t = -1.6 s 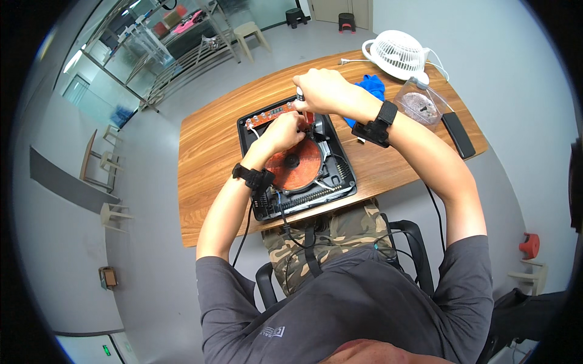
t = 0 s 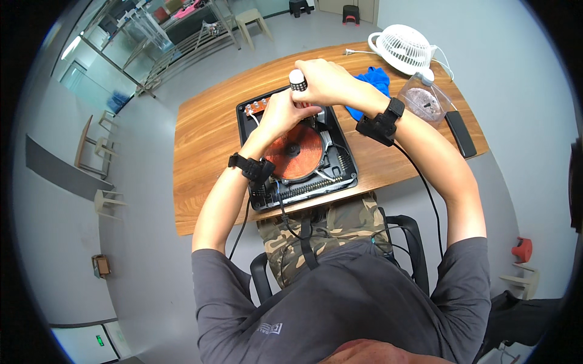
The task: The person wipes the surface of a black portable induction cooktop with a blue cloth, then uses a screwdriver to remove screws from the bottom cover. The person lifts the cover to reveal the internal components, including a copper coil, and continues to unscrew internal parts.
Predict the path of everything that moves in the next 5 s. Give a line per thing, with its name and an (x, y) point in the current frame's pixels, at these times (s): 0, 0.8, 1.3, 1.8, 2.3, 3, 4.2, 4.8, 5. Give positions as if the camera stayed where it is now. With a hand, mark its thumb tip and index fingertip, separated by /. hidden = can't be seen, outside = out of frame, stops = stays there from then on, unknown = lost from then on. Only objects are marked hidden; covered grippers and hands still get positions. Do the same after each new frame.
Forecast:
red and white screwdriver: (300, 94) (287, 82) (252, 120) (262, 125) (272, 142) (271, 153) (271, 151) (270, 154) (268, 149)
left hand: (317, 112)/(306, 107) (281, 128)/(280, 125) (220, 167)/(219, 166) (223, 158)/(221, 156) (274, 164)/(270, 158) (278, 173)/(276, 161) (284, 170)/(271, 159) (282, 173)/(270, 159) (288, 168)/(275, 153)
right hand: (296, 93)/(305, 77) (278, 79)/(288, 65) (243, 119)/(252, 103) (251, 124)/(260, 107) (258, 148)/(256, 126) (262, 162)/(262, 139) (265, 160)/(262, 139) (264, 165)/(262, 140) (260, 156)/(262, 133)

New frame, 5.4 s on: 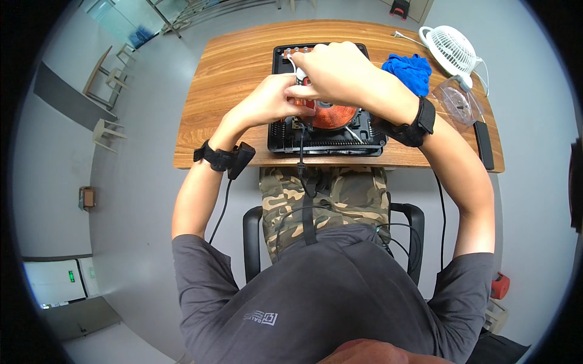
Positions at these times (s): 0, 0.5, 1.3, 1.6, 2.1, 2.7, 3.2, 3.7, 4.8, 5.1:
red and white screwdriver: (303, 89) (302, 90) (298, 93) (301, 86) (299, 85) (300, 84) (297, 82) (294, 83) (298, 76) (297, 78)
right hand: (298, 95)/(307, 68) (299, 91)/(307, 69) (291, 90)/(298, 76) (294, 85)/(303, 64) (294, 84)/(303, 65) (297, 88)/(304, 63) (289, 88)/(298, 62) (289, 90)/(298, 64) (287, 80)/(307, 58) (284, 82)/(305, 61)

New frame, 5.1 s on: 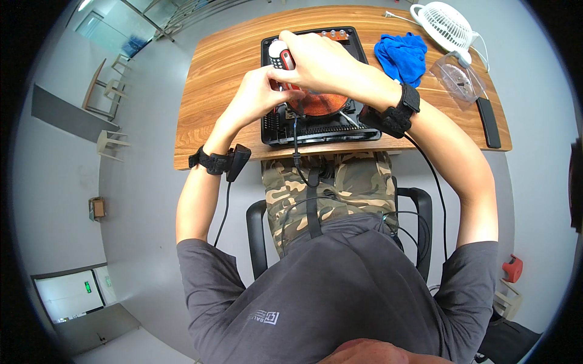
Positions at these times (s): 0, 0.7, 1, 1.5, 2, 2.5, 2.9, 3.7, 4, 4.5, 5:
red and white screwdriver: (283, 67) (283, 64) (279, 54) (271, 29) (374, 37) (390, 59) (383, 70) (360, 87) (363, 80) (364, 64) (365, 70)
round copper induction coil: (316, 91) (316, 91) (316, 91) (316, 91) (316, 91) (316, 91) (316, 91) (316, 87) (316, 81) (318, 64) (319, 67)
left hand: (301, 97)/(296, 89) (294, 98)/(291, 88) (292, 110)/(288, 105) (251, 97)/(248, 95) (224, 108)/(224, 106) (227, 110)/(225, 108) (255, 87)/(252, 84) (290, 91)/(284, 85) (289, 87)/(284, 82) (293, 71)/(286, 64) (290, 69)/(286, 65)
right hand: (269, 73)/(290, 50) (268, 66)/(288, 41) (261, 54)/(282, 32) (254, 26)/(276, 12) (351, 22)/(368, 20) (375, 44)/(388, 44) (361, 61)/(369, 56) (342, 79)/(353, 74) (340, 71)/(354, 68) (343, 52)/(357, 54) (348, 58)/(359, 60)

